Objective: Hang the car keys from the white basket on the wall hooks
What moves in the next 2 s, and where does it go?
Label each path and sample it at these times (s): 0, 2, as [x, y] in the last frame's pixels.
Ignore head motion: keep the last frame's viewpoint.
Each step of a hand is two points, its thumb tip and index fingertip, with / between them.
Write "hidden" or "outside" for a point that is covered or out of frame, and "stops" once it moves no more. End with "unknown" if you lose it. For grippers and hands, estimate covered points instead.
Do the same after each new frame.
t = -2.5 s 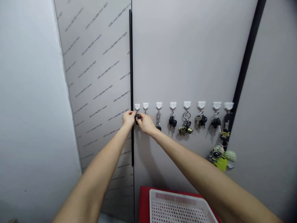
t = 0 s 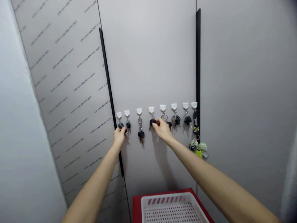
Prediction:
left hand: [125, 127]/[125, 128] outside/[168, 216]
right hand: [153, 123]/[154, 123] [152, 116]/[149, 117]

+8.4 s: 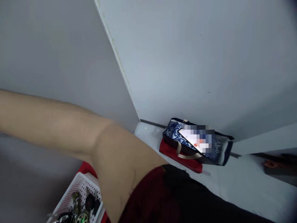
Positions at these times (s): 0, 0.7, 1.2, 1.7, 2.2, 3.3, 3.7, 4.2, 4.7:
black lanyard keys with neon green tag: hidden hidden outside outside outside outside outside [50, 211] [44, 215]

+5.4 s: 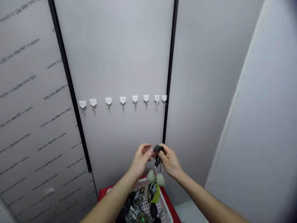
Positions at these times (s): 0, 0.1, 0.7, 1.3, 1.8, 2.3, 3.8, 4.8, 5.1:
bunch of silver and black keys: hidden hidden hidden hidden hidden hidden [133, 189] [152, 124] [156, 109]
black lanyard keys with neon green tag: [155, 185] [164, 176] [168, 141] [161, 145] [162, 141] stops
left hand: [154, 153]/[153, 149] [164, 156]/[164, 154] [168, 125]/[169, 130] [163, 140]/[160, 136] [136, 182]/[139, 178] [126, 201]/[128, 197] [130, 196]/[133, 186] [149, 135]/[150, 125] [154, 119]/[154, 109]
right hand: [156, 150]/[155, 154] [161, 135]/[158, 138] [164, 101]/[166, 103] [158, 116]/[161, 121] [152, 177]/[149, 166] [138, 210]/[135, 203] [134, 186]/[134, 183] [155, 118]/[154, 120] [159, 103]/[158, 105]

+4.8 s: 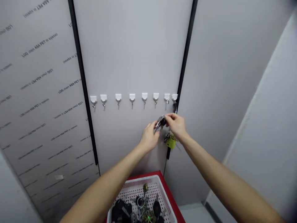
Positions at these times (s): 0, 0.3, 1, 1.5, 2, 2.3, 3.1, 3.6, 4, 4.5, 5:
key bunch with two black heads: [157, 211] [157, 211] [157, 211] [157, 211] [157, 211] [157, 211] [157, 211] [156, 211] [151, 203] [148, 202] [147, 208]
large key ring with brass charm: [146, 214] [146, 214] [146, 214] [143, 206] [143, 178] [144, 161] [154, 116] stops
bunch of silver and black keys: [161, 123] [166, 108] [167, 111] stops
left hand: [158, 133]/[159, 123] [164, 118]/[164, 107] [134, 205]/[138, 196] [136, 193]/[139, 194] [137, 176]/[138, 167] [146, 158]/[147, 155] [151, 127]/[148, 120] [133, 218]/[137, 199] [139, 203]/[140, 194] [141, 201]/[142, 194] [139, 203]/[142, 196]
right hand: [165, 117]/[164, 119] [170, 102]/[169, 103] [146, 203]/[141, 196] [141, 190]/[141, 196] [142, 168]/[142, 171] [144, 147]/[144, 148] [159, 113]/[159, 109] [155, 203]/[147, 198] [150, 198]/[145, 194] [149, 196]/[145, 198] [147, 208]/[143, 206]

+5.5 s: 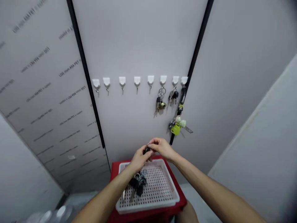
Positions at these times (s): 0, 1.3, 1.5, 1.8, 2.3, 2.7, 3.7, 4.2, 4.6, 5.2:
small black-headed keys: hidden hidden hidden hidden hidden [135, 173] [135, 173] [134, 171] [132, 174] [121, 127]
keys on a long silver clasp: hidden hidden hidden [142, 178] [140, 170] [141, 130] [137, 105] stops
key bunch with two black heads: [147, 151] [149, 98] stops
left hand: [152, 151]/[153, 148] [134, 174]/[137, 170] [135, 175]/[136, 175] [135, 174]/[135, 177] [143, 167]/[145, 166] [141, 123]/[143, 127] [133, 157]/[135, 156] [131, 173]/[135, 172] [130, 171]/[133, 166] [124, 127]/[127, 132]
right hand: [148, 144]/[150, 145] [140, 176]/[138, 172] [140, 175]/[138, 174] [148, 177]/[145, 174] [141, 160]/[143, 160] [141, 113]/[142, 114] [140, 160]/[136, 159] [135, 171]/[135, 171] [134, 170]/[133, 173] [126, 122]/[126, 125]

